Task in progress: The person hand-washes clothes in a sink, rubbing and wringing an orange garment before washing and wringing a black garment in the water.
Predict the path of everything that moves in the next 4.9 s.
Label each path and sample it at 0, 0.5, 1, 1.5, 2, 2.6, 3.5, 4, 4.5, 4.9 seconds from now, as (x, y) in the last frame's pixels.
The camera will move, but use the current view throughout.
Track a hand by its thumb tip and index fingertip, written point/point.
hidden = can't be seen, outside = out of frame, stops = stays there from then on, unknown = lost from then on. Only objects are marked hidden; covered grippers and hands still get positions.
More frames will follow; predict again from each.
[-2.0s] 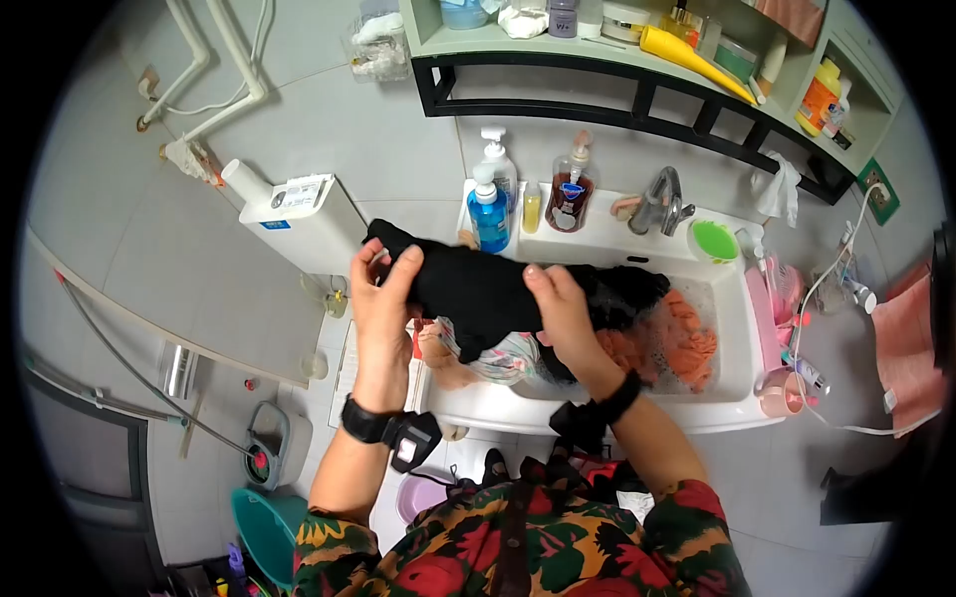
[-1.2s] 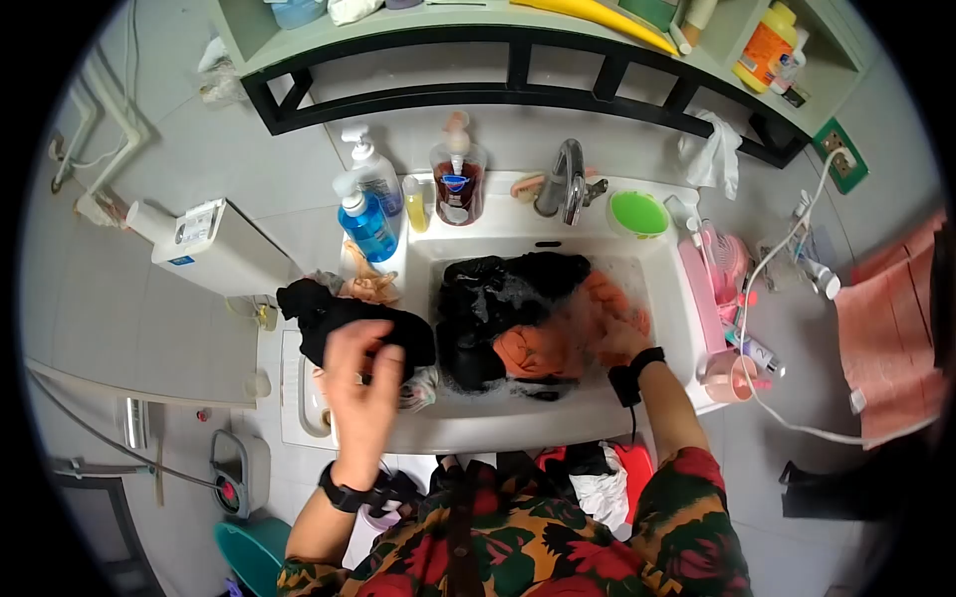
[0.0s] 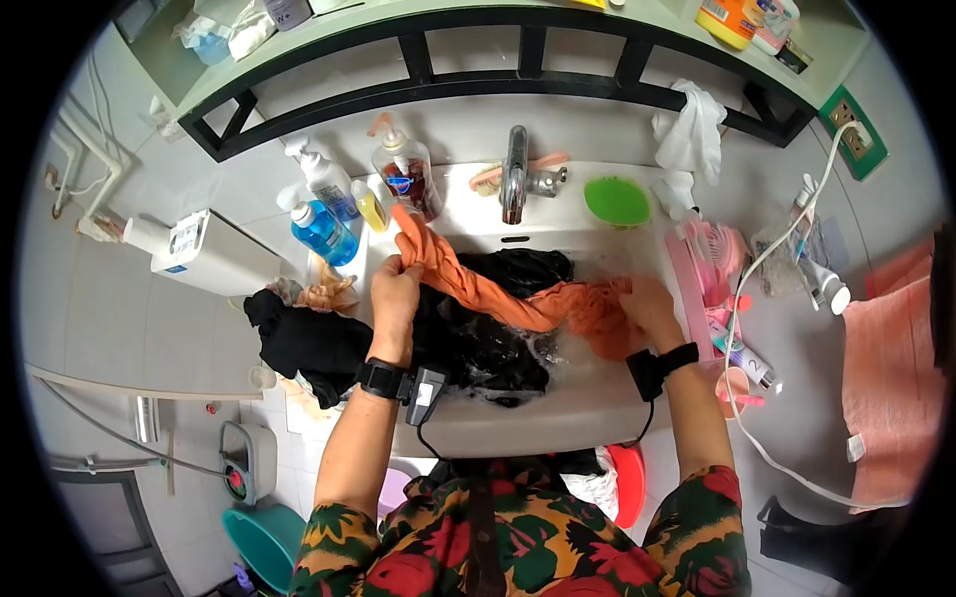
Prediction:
orange garment: (523, 306) (502, 303) (524, 313) (453, 264) (499, 303) (508, 310) (452, 379) (496, 312) (514, 303) (490, 287)
left hand: (419, 268)/(423, 265) (444, 308)/(421, 289) (513, 296)/(510, 275) (454, 224)/(455, 218) (503, 338)/(496, 306) (489, 339)/(496, 320) (443, 312)/(441, 281) (492, 349)/(493, 316) (484, 322)/(482, 316) (410, 284)/(417, 277)
right hand: (624, 293)/(625, 288) (561, 328)/(567, 313) (564, 287)/(549, 268) (561, 237)/(552, 187) (521, 331)/(516, 297) (541, 324)/(532, 311) (515, 299)/(512, 264) (515, 354)/(511, 321) (535, 338)/(521, 299) (519, 306)/(529, 299)

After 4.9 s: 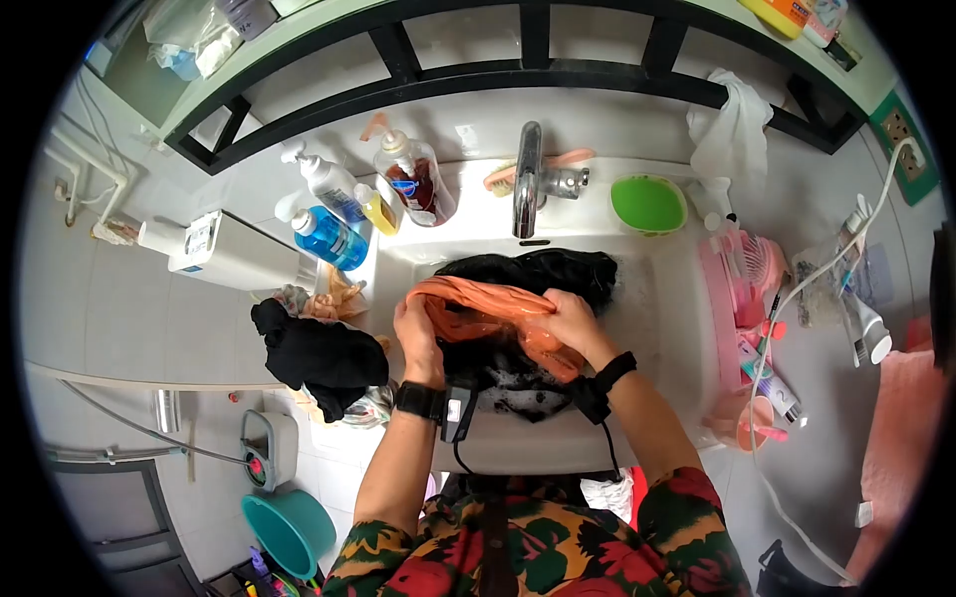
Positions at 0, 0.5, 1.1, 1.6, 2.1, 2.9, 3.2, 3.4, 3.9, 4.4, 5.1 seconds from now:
orange garment: (497, 309) (498, 321) (505, 352) (519, 340) (518, 323) (504, 336) (529, 313) (521, 300) (515, 310) (528, 324) (528, 340)
left hand: (420, 293)/(429, 284) (543, 331)/(544, 332) (505, 323)/(510, 305) (476, 305)/(460, 289) (571, 321)/(567, 313) (571, 323)/(567, 307) (518, 272)/(500, 259) (481, 289)/(463, 255) (487, 303)/(498, 285) (429, 290)/(429, 290) (507, 343)/(510, 295)
right hand: (538, 316)/(549, 308) (548, 326)/(556, 318) (541, 308)/(537, 284) (575, 310)/(579, 309) (574, 293)/(553, 293) (574, 304)/(559, 305) (576, 292)/(572, 287) (559, 300)/(571, 270) (544, 301)/(524, 280) (609, 342)/(604, 317) (534, 310)/(531, 310)

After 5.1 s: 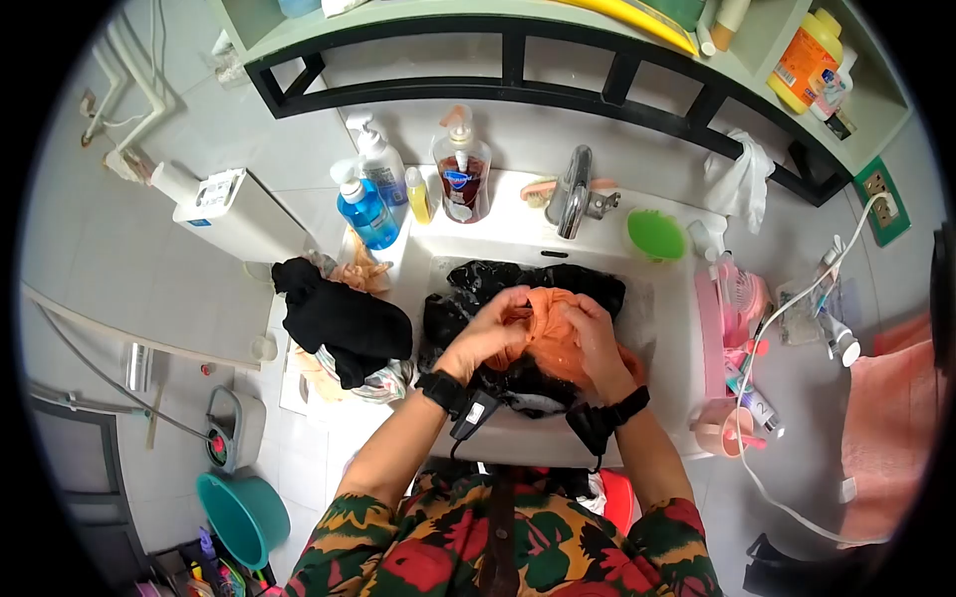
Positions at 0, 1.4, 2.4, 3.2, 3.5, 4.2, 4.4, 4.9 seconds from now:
orange garment: (548, 333) (551, 340) (593, 354) (543, 329) (561, 361) (530, 338) (530, 339) (555, 334)
left hand: (530, 333)/(536, 292) (519, 370)/(532, 315) (553, 299)/(545, 295) (516, 282)/(507, 285) (580, 313)/(571, 310) (519, 335)/(518, 304) (518, 327)/(522, 306) (542, 312)/(555, 289)
right hand: (558, 306)/(555, 306) (581, 365)/(579, 330) (549, 319)/(543, 314) (566, 307)/(564, 306) (561, 306)/(548, 306) (544, 332)/(536, 316) (547, 323)/(539, 321) (556, 307)/(565, 266)

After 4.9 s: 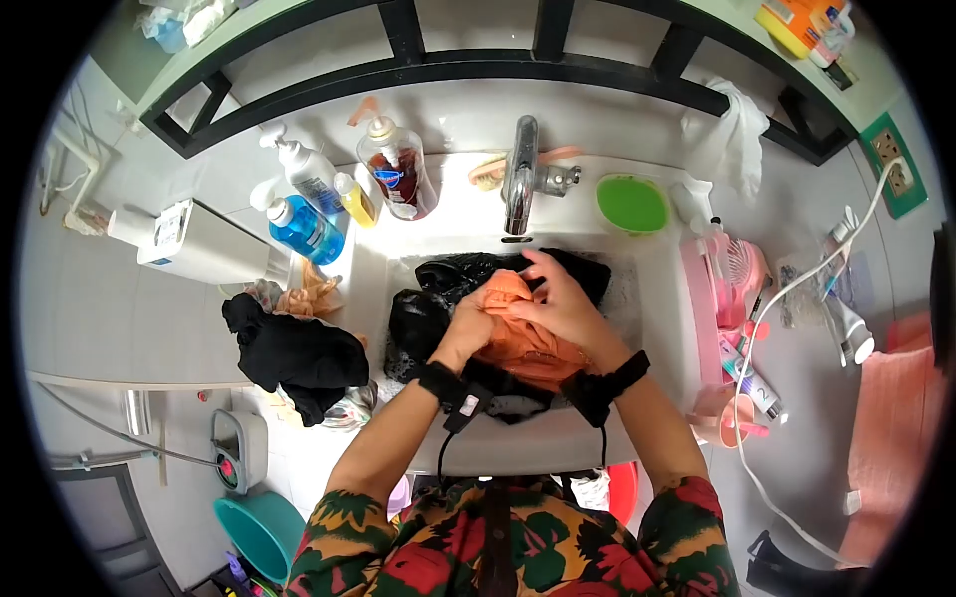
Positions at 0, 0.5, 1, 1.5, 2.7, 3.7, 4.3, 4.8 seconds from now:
orange garment: (523, 336) (486, 303) (524, 323) (500, 322) (492, 331) (489, 321) (490, 324) (509, 323)
left hand: (508, 311)/(518, 283) (455, 268)/(458, 232) (522, 327)/(528, 298) (481, 357)/(486, 307) (506, 301)/(508, 251) (482, 353)/(487, 328) (480, 331)/(478, 304) (464, 314)/(475, 291)
right hand: (519, 307)/(526, 258) (544, 352)/(545, 332) (540, 317)/(528, 275) (535, 327)/(530, 303) (545, 313)/(552, 271) (519, 343)/(502, 311) (518, 327)/(515, 308) (552, 302)/(538, 295)

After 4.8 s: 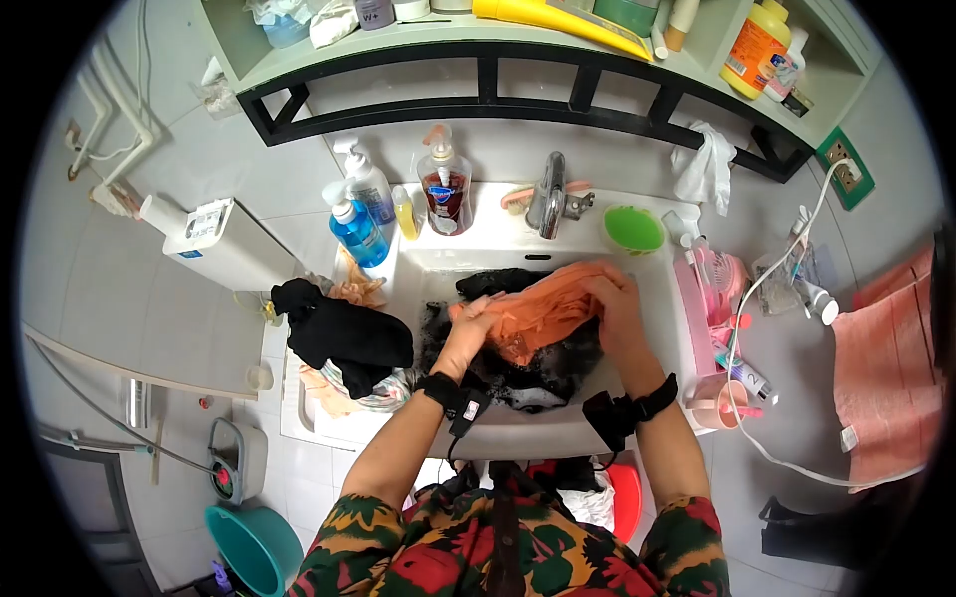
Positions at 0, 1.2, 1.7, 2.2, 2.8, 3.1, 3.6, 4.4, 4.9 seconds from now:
orange garment: (541, 310) (543, 312) (519, 318) (505, 326) (521, 314) (524, 286) (540, 310) (515, 330) (514, 324)
left hand: (498, 311)/(507, 294) (549, 320)/(541, 298) (502, 325)/(491, 288) (497, 339)/(495, 318) (481, 319)/(481, 318) (494, 278)/(521, 283) (501, 306)/(524, 292) (532, 353)/(506, 320) (478, 330)/(506, 315)
right hand: (581, 281)/(570, 277) (545, 299)/(532, 297) (549, 319)/(551, 295) (533, 332)/(517, 320) (546, 301)/(545, 287) (546, 284)/(539, 242) (605, 284)/(601, 270) (512, 308)/(520, 272) (568, 299)/(533, 293)

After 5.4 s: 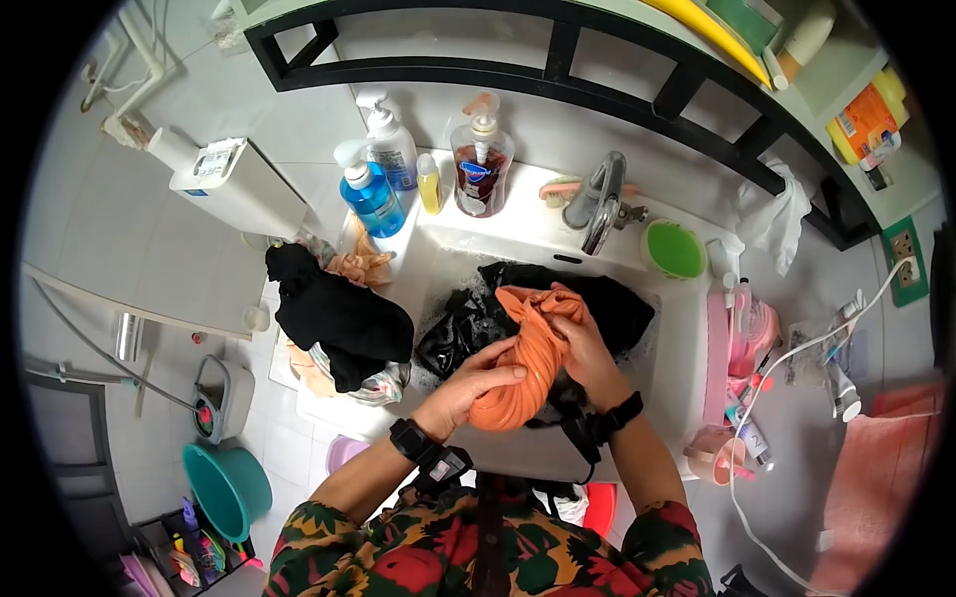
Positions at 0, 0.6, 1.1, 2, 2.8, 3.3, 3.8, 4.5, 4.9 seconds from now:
orange garment: (530, 354) (538, 341) (550, 333) (532, 336) (508, 369) (518, 332) (600, 313) (515, 316) (512, 309)
left hand: (521, 368)/(523, 341) (475, 336)/(505, 349) (520, 347)/(525, 340) (531, 432)/(537, 425) (499, 437)/(480, 355) (491, 333)/(498, 323) (524, 268)/(531, 255) (508, 350)/(501, 317) (488, 316)/(488, 311)
right hand: (554, 308)/(556, 285) (562, 338)/(579, 296) (560, 332)/(550, 317) (532, 334)/(537, 312) (517, 364)/(521, 342) (559, 344)/(552, 334) (670, 313)/(660, 300) (525, 381)/(535, 339) (519, 336)/(522, 328)

